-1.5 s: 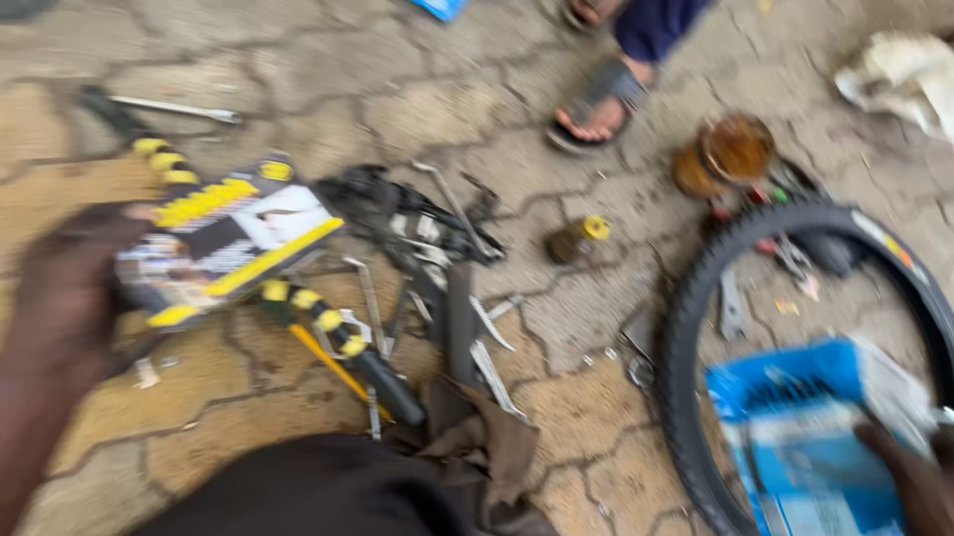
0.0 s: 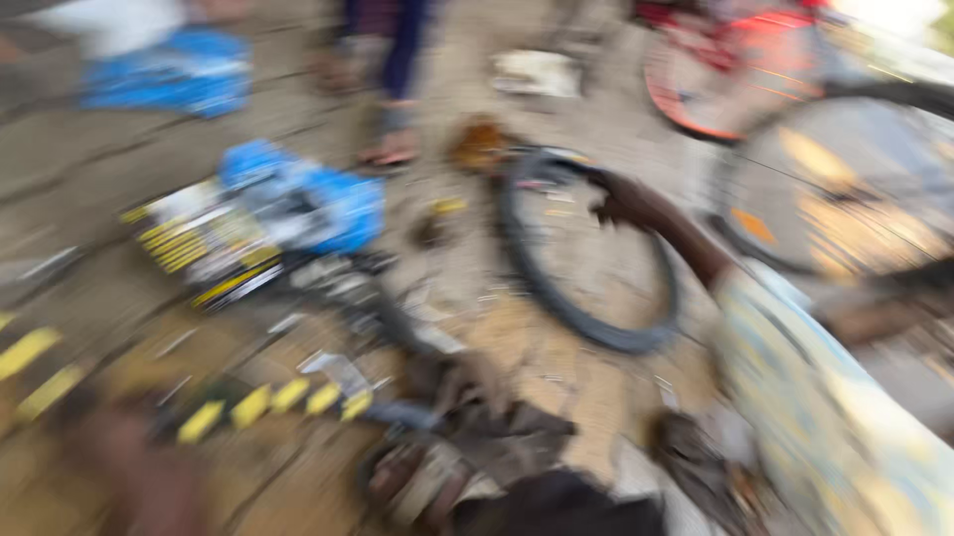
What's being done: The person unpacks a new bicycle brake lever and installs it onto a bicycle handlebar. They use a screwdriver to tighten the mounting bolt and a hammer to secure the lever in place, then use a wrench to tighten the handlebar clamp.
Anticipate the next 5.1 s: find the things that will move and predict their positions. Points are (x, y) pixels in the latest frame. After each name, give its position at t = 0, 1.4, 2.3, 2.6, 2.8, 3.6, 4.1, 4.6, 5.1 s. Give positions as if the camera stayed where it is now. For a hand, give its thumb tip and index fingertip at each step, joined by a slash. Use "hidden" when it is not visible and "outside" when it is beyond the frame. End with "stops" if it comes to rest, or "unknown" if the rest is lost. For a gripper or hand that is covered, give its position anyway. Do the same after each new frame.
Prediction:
black and yellow cardboard box: (201, 246) (179, 260) (63, 516) (24, 465) (21, 445) (61, 392) (98, 267) (142, 118) (142, 118)
clear plastic bag with yellow print: hidden hidden hidden (96, 503) (120, 492) (94, 497) (166, 489) (160, 500) (127, 533)
left hand: (238, 274)/(257, 283) outside (55, 513)/(85, 476) outside/(37, 480) (6, 519)/(36, 482) (137, 501)/(47, 517) (109, 535)/outside outside (106, 515)/(100, 512)
right hand: (643, 222)/(643, 203) (221, 289)/(268, 231) (190, 383)/(187, 405) (167, 380)/(157, 371) (200, 328)/(214, 303) (246, 265)/(233, 271) (514, 72)/(520, 69) (384, 266)/(354, 249) (120, 512)/(124, 516)

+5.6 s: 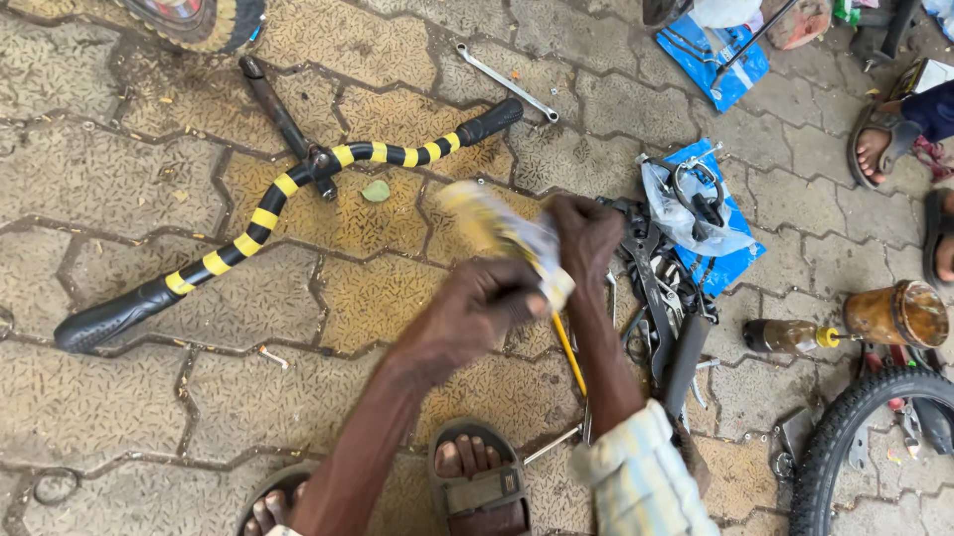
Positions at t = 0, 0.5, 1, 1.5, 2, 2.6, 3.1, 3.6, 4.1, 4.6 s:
clear plastic bag with yellow print: (504, 246) (521, 302) (460, 270) (464, 265) (472, 263) (489, 258) (421, 254) (467, 238) (494, 280) (598, 174)
black brake lever: hidden (470, 288) (453, 276) (439, 266) hidden hidden hidden hidden hidden (231, 176)
black brake lever: hidden hidden hidden hidden (445, 267) (457, 261) (388, 268) (443, 258) (477, 291) (302, 250)
left hand: (540, 305)/(540, 309) (443, 203)/(450, 214) (422, 257)/(428, 215) (414, 231)/(416, 222) (420, 256)/(419, 238) (465, 301)/(431, 236) (427, 294)/(363, 245) (459, 293)/(410, 221) (467, 329)/(462, 267) (299, 192)/(301, 143)
right hand: (569, 207)/(560, 214) (527, 258)/(509, 273) (467, 279)/(456, 264) (462, 298)/(470, 293) (525, 291)/(524, 284) (534, 240)/(518, 253) (508, 258)/(499, 267) (526, 228)/(515, 234) (511, 218)/(505, 226) (668, 164)/(640, 157)

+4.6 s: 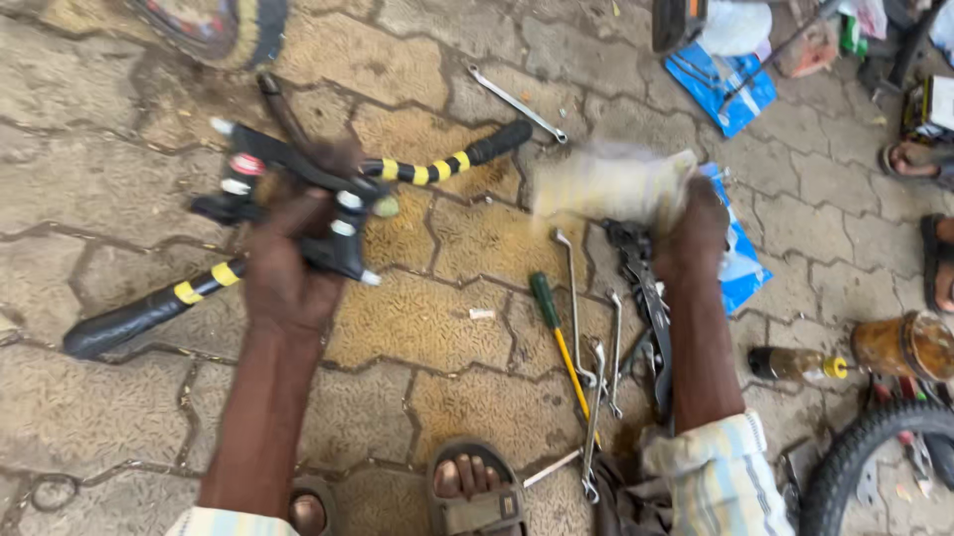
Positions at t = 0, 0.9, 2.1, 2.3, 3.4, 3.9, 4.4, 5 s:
clear plastic bag with yellow print: (614, 186) (634, 130) stops
black brake lever: (268, 164) (427, 218) (440, 270) (430, 264) (424, 273) (422, 274) (432, 270) (447, 270)
black brake lever: (331, 238) (475, 268) (467, 297) (465, 297) (528, 294) stops
left hand: (331, 183)/(335, 137) (456, 241)/(423, 210) (447, 257)/(464, 266) (433, 258)/(455, 272) (418, 250)/(443, 292) (428, 257)/(431, 274) (448, 262)/(442, 262) (459, 280)/(427, 283)
right hand: (683, 180)/(655, 173) (474, 269)/(483, 234) (471, 247)/(469, 251) (469, 254)/(460, 248) (453, 272)/(433, 263) (453, 268)/(443, 265) (452, 278)/(439, 269) (446, 292)/(435, 269)

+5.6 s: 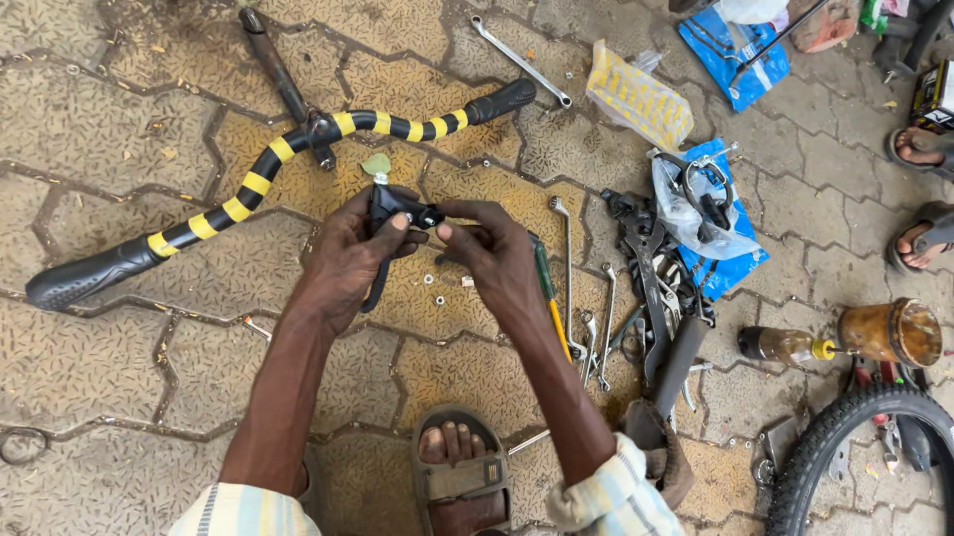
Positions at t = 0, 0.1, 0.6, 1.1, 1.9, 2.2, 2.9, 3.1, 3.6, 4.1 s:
black brake lever: (394, 220) (399, 219) (400, 233) (411, 217) (427, 128) (376, 146) (343, 145) (342, 149) (312, 128) (332, 146)
yellow screwdriver with green handle: (553, 308) (553, 308) (553, 308) (553, 308) (553, 308) (562, 337) (615, 309) (588, 245) (502, 284) (434, 295)
left hand: (408, 221)/(413, 205) (414, 222)/(422, 208) (418, 228)/(427, 219) (425, 229)/(431, 219) (437, 168)/(444, 159) (376, 112)/(362, 150) (307, 89)/(354, 99) (310, 84)/(362, 90) (294, 83)/(319, 76) (310, 91)/(342, 96)
right hand: (450, 233)/(451, 210) (444, 232)/(439, 217) (440, 256)/(446, 247) (436, 251)/(445, 247) (461, 235)/(448, 222) (554, 338)/(536, 323) (632, 297)/(637, 262) (614, 304)/(612, 297) (501, 371)/(523, 292) (472, 375)/(474, 313)

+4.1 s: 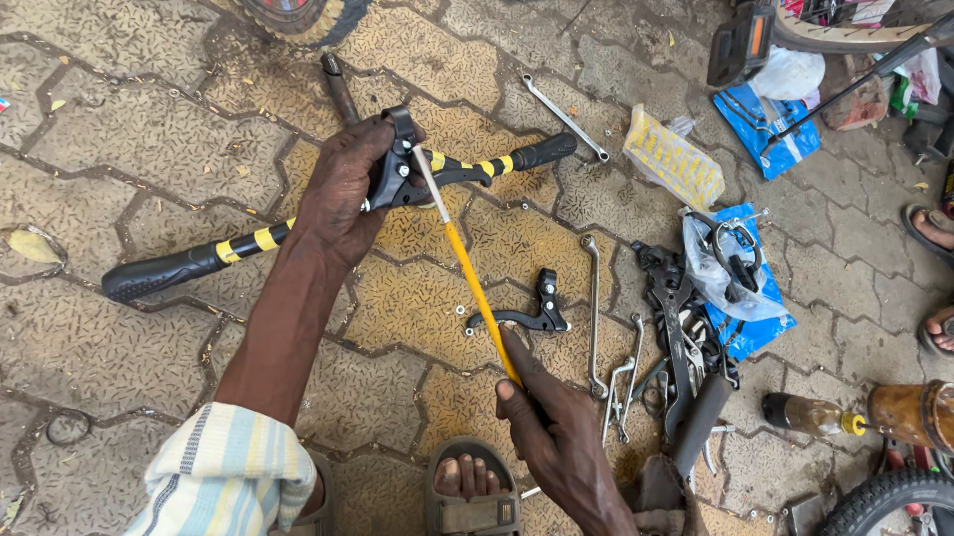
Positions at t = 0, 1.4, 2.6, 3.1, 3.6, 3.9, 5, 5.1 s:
black brake lever: (400, 171) (409, 186) (403, 179) (400, 186) (393, 188) (396, 190) (444, 234) (404, 253)
yellow screwdriver with green handle: (483, 305) (482, 290) (470, 300) (469, 304) (497, 307) (516, 299) (562, 265) (537, 281)
left hand: (390, 124)/(414, 131) (407, 144)/(425, 155) (394, 133)/(412, 137) (406, 148)/(419, 151) (391, 141)/(417, 151) (396, 147)/(421, 159) (467, 228)/(457, 243) (466, 247)/(449, 253)
right hand: (505, 391)/(509, 333) (517, 386)/(509, 328) (495, 387)/(495, 334) (496, 389)/(496, 343) (532, 374)/(520, 329) (552, 363)/(544, 318) (580, 284)/(567, 260) (553, 292)/(538, 271)

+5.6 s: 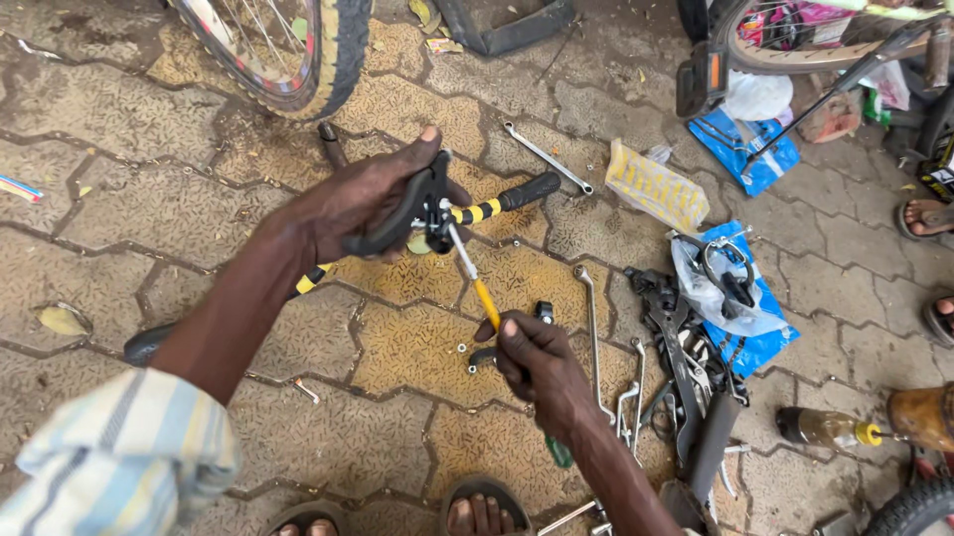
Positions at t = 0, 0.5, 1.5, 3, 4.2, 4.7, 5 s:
black brake lever: (420, 208) (418, 192) (427, 200) (421, 251) (252, 277) (279, 341) (318, 352)
yellow screwdriver with green handle: (496, 320) (489, 335) (436, 362) (519, 362) stops
black and yellow striped handlebar: (373, 226) (373, 226) (373, 226) (373, 226) (373, 226) (362, 263) (364, 261)
left hand: (427, 129)/(457, 203) (402, 105)/(447, 180) (372, 151)/(424, 190) (395, 241)/(410, 243) (257, 280)/(250, 289) (297, 343)/(269, 360) (342, 358)/(332, 380)
right hand: (510, 327)/(484, 345) (503, 328)/(470, 354) (459, 356)/(431, 377) (472, 280)/(451, 273) (310, 310)/(295, 249) (349, 319)/(324, 282) (382, 334)/(369, 332)

